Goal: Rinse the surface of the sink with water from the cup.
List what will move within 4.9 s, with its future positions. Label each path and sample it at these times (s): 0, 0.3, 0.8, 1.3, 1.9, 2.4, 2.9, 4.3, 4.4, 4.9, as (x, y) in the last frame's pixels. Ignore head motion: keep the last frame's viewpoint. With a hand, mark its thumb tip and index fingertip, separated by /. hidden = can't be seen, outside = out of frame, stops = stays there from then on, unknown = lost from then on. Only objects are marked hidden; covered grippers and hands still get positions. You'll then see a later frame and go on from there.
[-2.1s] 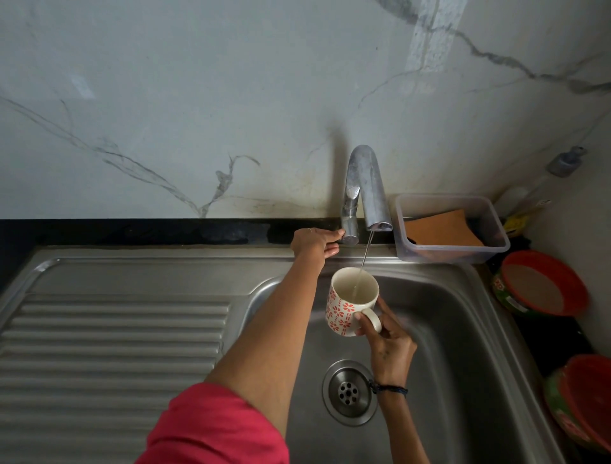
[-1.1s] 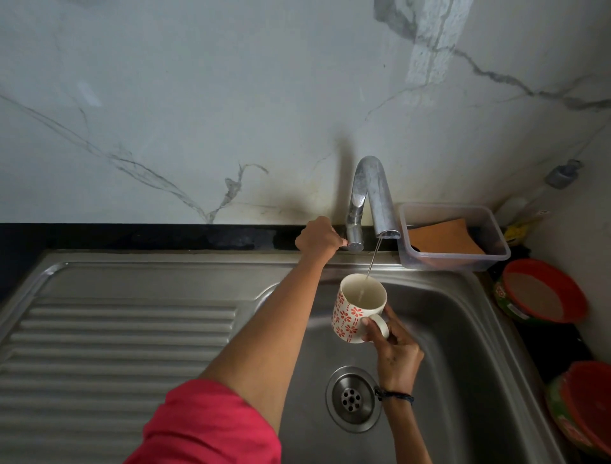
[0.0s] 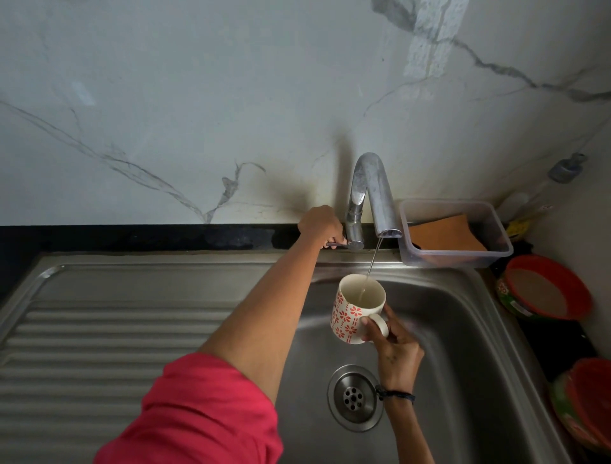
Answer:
left hand: (344, 242)/(334, 238) (345, 244)/(335, 239) (347, 240)/(337, 240) (346, 240)/(343, 256) (346, 240)/(337, 253) (347, 238)/(334, 251) (347, 239)/(330, 254) (346, 237)/(330, 251) (348, 236)/(331, 250) (365, 232)/(353, 226)
right hand: (362, 319)/(377, 300) (359, 321)/(371, 300) (358, 315)/(370, 296) (357, 321)/(374, 306) (355, 323)/(374, 309) (353, 326)/(368, 310) (353, 327)/(370, 311) (352, 322)/(370, 304) stops

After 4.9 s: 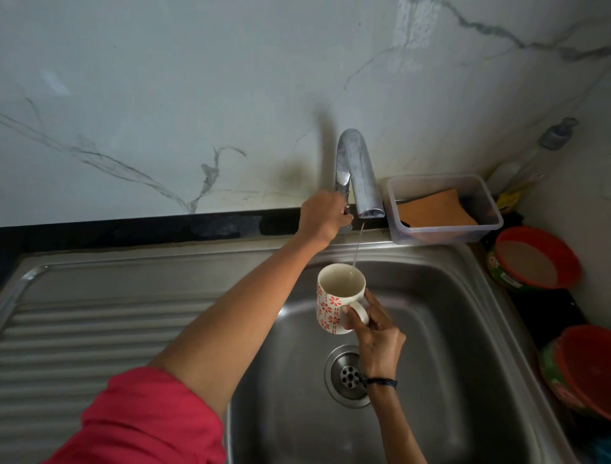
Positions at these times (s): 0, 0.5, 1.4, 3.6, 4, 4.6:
white mug with red flowers: (340, 298) (375, 328) (361, 375) hidden (367, 401) (363, 298)
left hand: (352, 213)/(340, 208) (316, 327)/(314, 323) outside outside (280, 453)/(283, 440) (360, 214)/(338, 213)
right hand: (344, 309)/(359, 288) (378, 319)/(381, 309) (348, 365)/(341, 340) unknown

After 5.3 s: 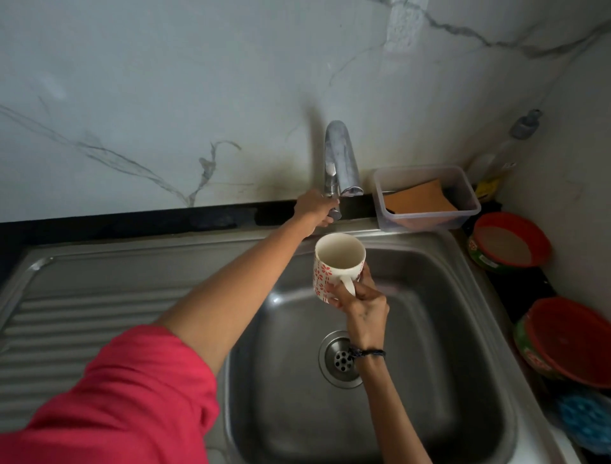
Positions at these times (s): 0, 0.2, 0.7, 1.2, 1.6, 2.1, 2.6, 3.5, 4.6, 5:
left hand: (337, 200)/(329, 202) (327, 208)/(330, 213) (322, 213)/(326, 220) (322, 214)/(324, 221) (322, 215)/(323, 221) (323, 213)/(325, 219) (322, 213)/(329, 220) (324, 214)/(327, 221) (324, 212)/(328, 219) (324, 210)/(322, 219)
right hand: (331, 281)/(329, 292) (331, 284)/(333, 292) (334, 289)/(349, 294) (335, 291)/(347, 294) (333, 296)/(342, 310) (338, 288)/(347, 280) (341, 284)/(353, 268) (346, 279)/(341, 271) (389, 247)/(374, 259) (387, 246)/(375, 256)

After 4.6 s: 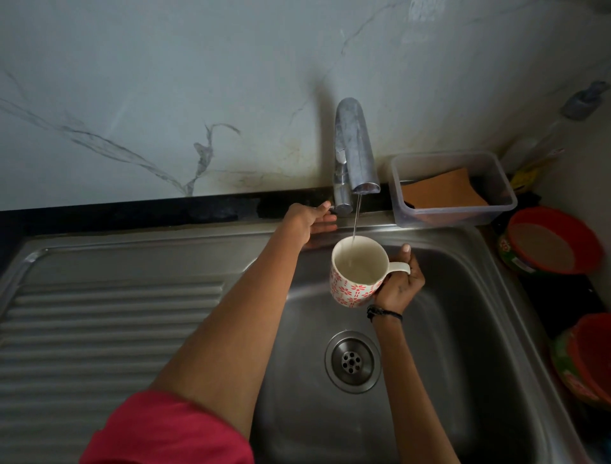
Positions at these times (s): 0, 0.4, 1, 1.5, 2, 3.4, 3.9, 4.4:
white mug with red flowers: (358, 271) (357, 269) (356, 270) (361, 276) (404, 338) (397, 393) (344, 385) (347, 350)
left hand: (333, 206)/(337, 214) (333, 204)/(331, 213) (333, 207)/(321, 214) (350, 193)/(339, 200) (322, 355)/(327, 346) (287, 432)/(296, 411) (265, 379)/(271, 357) (265, 331)/(270, 305)
right hand: (406, 247)/(388, 260) (403, 245)/(389, 257) (404, 245)/(388, 257) (410, 256)/(391, 265) (404, 299)/(414, 298) (413, 371)/(425, 363) (365, 349)/(354, 367) (374, 338)/(372, 350)

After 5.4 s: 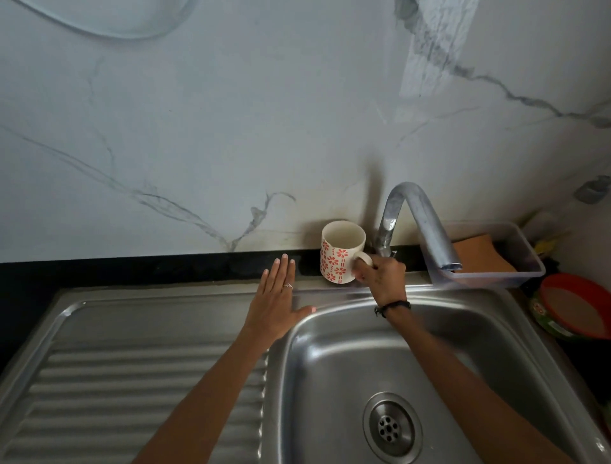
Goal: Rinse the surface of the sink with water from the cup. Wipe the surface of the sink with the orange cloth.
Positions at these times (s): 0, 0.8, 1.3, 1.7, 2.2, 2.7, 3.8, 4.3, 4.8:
white mug with red flowers: (342, 253) (337, 249) (333, 249) stops
orange cloth: (479, 256) (479, 256) (479, 256) (479, 256) (479, 256) (479, 256) (439, 255) (470, 227) (418, 378)
left hand: (321, 306)/(290, 255) (314, 304)/(294, 259) (323, 302)/(301, 256) (326, 340)/(308, 286) (385, 445)/(373, 384) outside (451, 285)/(457, 283) (459, 293)/(459, 281) (342, 374)/(332, 356)
right hand: (356, 260)/(357, 267) (355, 261)/(367, 262) (373, 257)/(374, 247) (346, 316)/(340, 295) (422, 450)/(407, 390) outside/(544, 455) (451, 245)/(451, 230) (484, 227)/(480, 210) (408, 339)/(398, 351)

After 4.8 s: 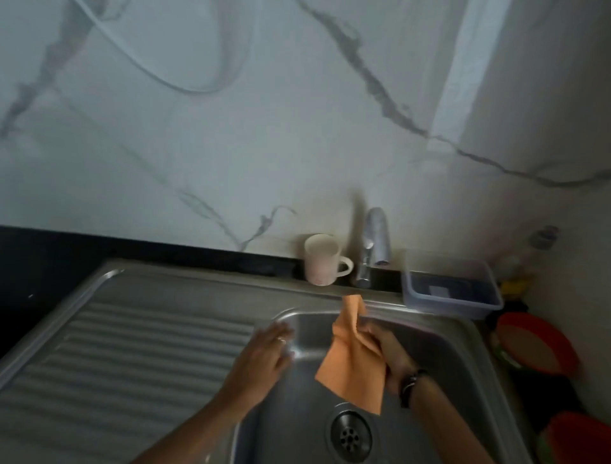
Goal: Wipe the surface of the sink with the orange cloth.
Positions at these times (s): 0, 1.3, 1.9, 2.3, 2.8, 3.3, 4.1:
orange cloth: (354, 359) (121, 270) (133, 275) (148, 281) (150, 278) (213, 291) (305, 305)
left hand: (298, 349)/(295, 339) (95, 310)/(82, 292) (91, 312)/(78, 293) (106, 313)/(90, 295) (123, 324)/(98, 295) (185, 333)/(161, 296) (280, 357)/(255, 307)
right hand: (354, 328)/(342, 334) (107, 280)/(96, 267) (113, 284)/(107, 266) (129, 287)/(131, 268) (135, 282)/(129, 270) (203, 295)/(195, 279) (306, 311)/(290, 291)

